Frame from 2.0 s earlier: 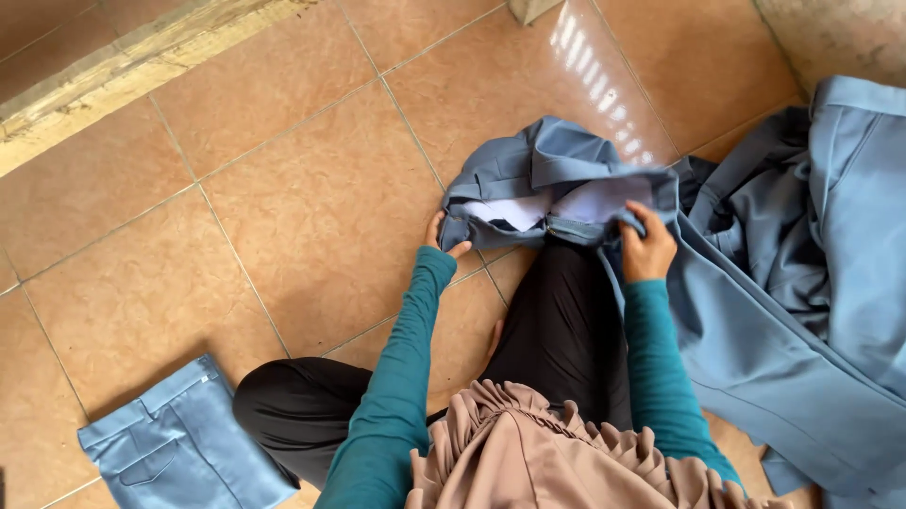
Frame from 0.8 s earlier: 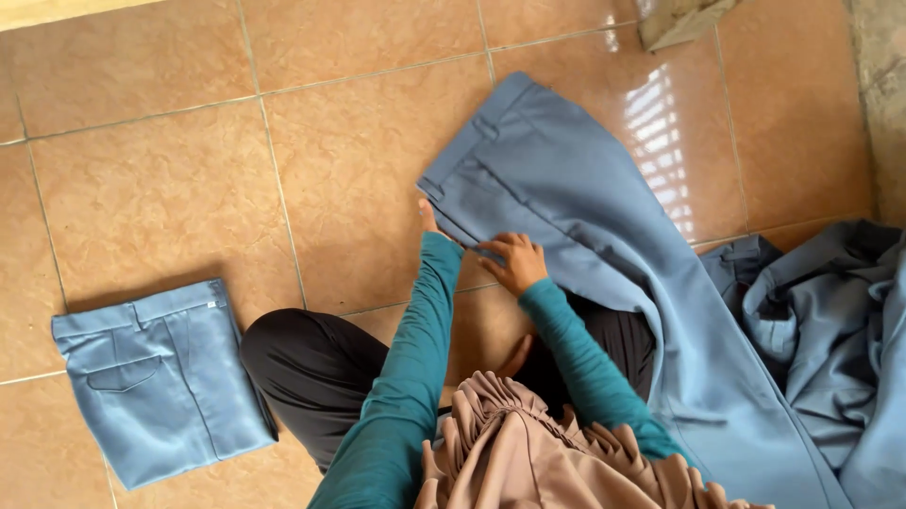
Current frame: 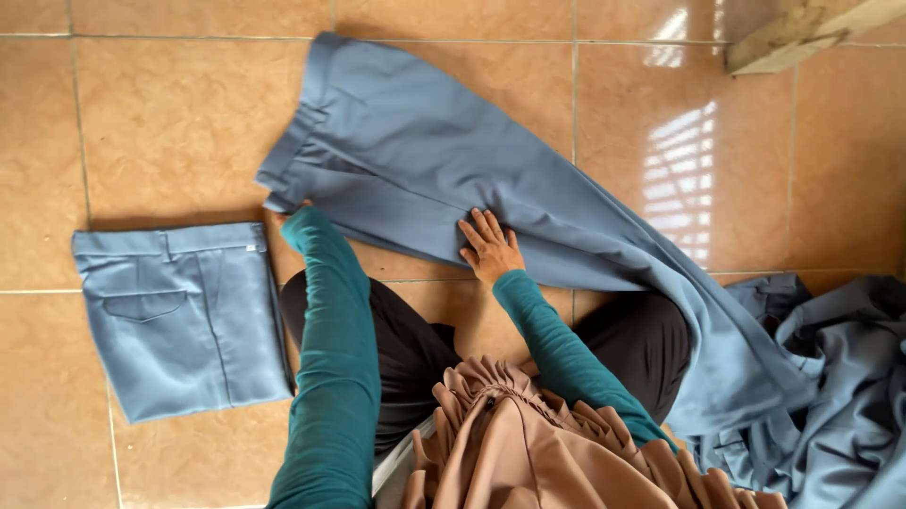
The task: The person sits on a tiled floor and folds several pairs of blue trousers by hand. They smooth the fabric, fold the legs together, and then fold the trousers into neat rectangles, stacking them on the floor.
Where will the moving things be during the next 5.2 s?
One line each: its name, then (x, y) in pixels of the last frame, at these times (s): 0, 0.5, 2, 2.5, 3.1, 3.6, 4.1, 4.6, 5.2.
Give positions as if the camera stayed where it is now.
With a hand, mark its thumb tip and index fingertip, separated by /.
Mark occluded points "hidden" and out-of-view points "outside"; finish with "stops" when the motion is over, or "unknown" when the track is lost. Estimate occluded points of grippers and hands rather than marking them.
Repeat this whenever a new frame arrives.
blue trousers: (524, 205) (504, 193) (455, 188) (463, 195) (462, 198) (468, 190) (473, 187) (484, 186) (470, 189)
left hand: (307, 191)/(278, 191) (479, 242)/(481, 209) (313, 224)/(293, 200) (451, 159)/(467, 145) (453, 145)/(445, 128) (454, 121)/(449, 114) (452, 218)/(449, 211) (438, 253)/(436, 244) (441, 261)/(435, 256)
right hand: (462, 250)/(461, 222) (495, 267)/(490, 236) (509, 276)/(494, 249) (615, 212)/(617, 189) (625, 220)/(638, 211) (663, 203)/(670, 200) (663, 222)/(686, 209) (655, 224)/(664, 201) (633, 236)/(638, 216)

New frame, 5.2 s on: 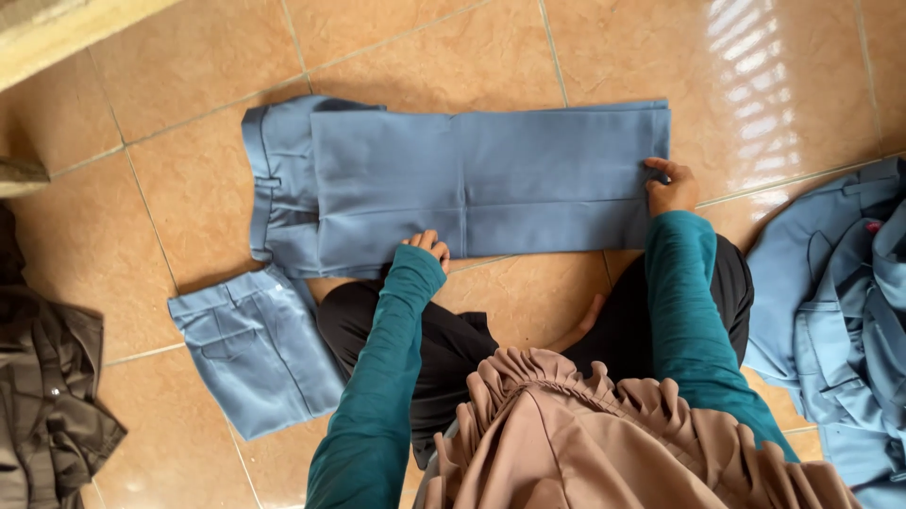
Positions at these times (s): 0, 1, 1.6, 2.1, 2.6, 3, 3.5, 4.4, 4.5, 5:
blue trousers: (456, 184) (450, 179) (445, 188) (430, 189) (479, 223) (446, 209) (432, 182) (415, 168) (414, 172) (406, 184)
left hand: (446, 261)/(439, 258) (495, 182)/(470, 150) (499, 180)/(474, 149) (506, 230)/(482, 204) (624, 258)/(618, 226) (585, 201)/(587, 190) (487, 213)/(476, 210) (456, 221)/(450, 215) (453, 227)/(444, 215) (488, 211)/(472, 180)
right hand: (651, 182)/(650, 159) (535, 179)/(532, 145) (623, 184)/(666, 167) (663, 191)/(673, 176) (767, 314)/(798, 236) (619, 224)/(640, 180) (582, 211)/(596, 184) (602, 178)/(616, 146) (596, 189)/(610, 158) (495, 205)/(497, 174)

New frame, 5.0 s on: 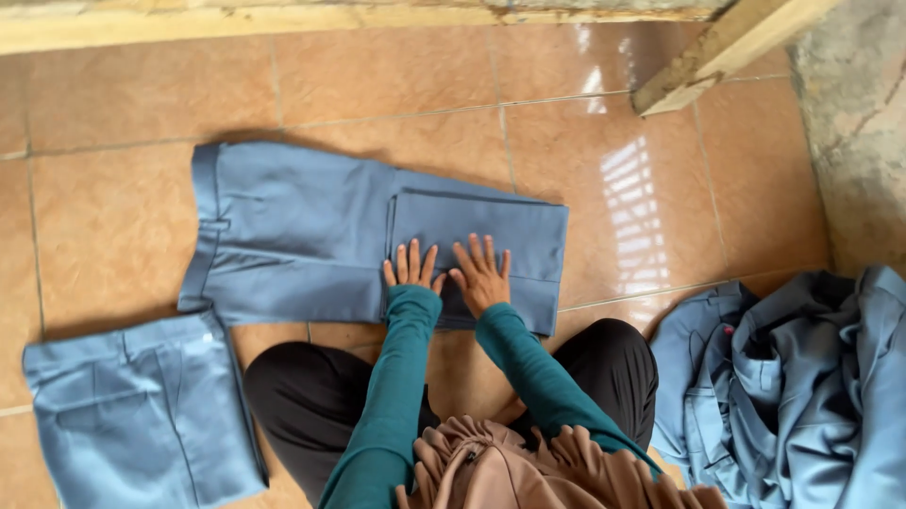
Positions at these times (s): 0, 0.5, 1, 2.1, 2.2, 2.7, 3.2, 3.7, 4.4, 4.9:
blue trousers: (371, 240) (374, 239) (371, 238) (438, 278) (431, 293) (441, 287) (445, 278) (446, 269) stops
left hand: (444, 275)/(435, 246) (450, 272)/(441, 243) (448, 275)/(436, 245) (495, 327)/(487, 299) (485, 329)/(470, 301) (429, 310)/(404, 304) (378, 278)/(368, 281) (379, 304)/(365, 289) (429, 301)/(418, 274) (427, 302)/(424, 273)
right hand: (451, 271)/(456, 244) (534, 221)/(557, 200) (523, 276)/(538, 253) (530, 290)/(549, 252) (465, 290)/(483, 248) (474, 349)/(470, 310) (480, 351)/(471, 314) (492, 359)/(483, 319) (447, 316)/(447, 287) (439, 263)/(445, 233)

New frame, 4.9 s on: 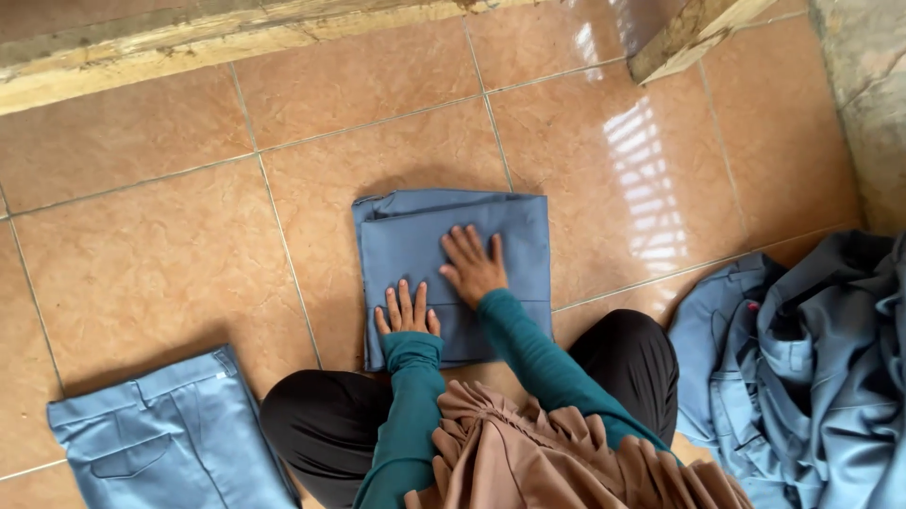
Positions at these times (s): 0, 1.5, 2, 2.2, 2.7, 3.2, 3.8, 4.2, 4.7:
blue trousers: (453, 276) (451, 276) (453, 291) (420, 308) (443, 276) (459, 283) (457, 278) (459, 273) (459, 268)
left hand: (431, 311)/(423, 283) (391, 311)/(339, 303) (384, 323)/(354, 320) (388, 332)/(374, 323) (469, 306)/(440, 278) (477, 347)/(468, 315) (402, 276)/(380, 253) (416, 291)/(371, 291) (398, 282)/(371, 287)
right hand: (439, 268)/(441, 237) (507, 311)/(518, 277) (489, 364)/(496, 309) (488, 357)/(474, 326) (505, 336)/(507, 324) (529, 317)/(542, 292) (496, 295)/(495, 269) (521, 271)/(544, 253) (505, 263)/(524, 260)

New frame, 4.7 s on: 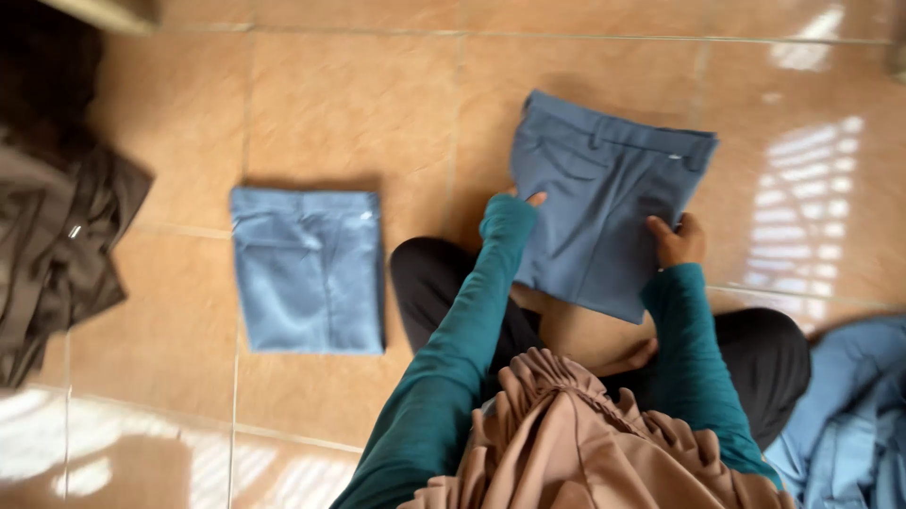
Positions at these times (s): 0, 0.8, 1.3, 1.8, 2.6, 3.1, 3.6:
blue trousers: (602, 205) (323, 264) (316, 268) (302, 267) (302, 267) (302, 267) hidden
left hand: (544, 193)/(510, 194) (262, 266)/(247, 266) (270, 284)/(231, 281) (363, 197)/(339, 178) (553, 184)/(524, 160) (665, 201)/(643, 171) (889, 374)/(871, 340)
right hand: (648, 218)/(668, 224) (359, 265)/(392, 234) (370, 273)/(388, 246) (430, 202)/(438, 172) (576, 197)/(601, 175) (691, 215)/(718, 203) outside

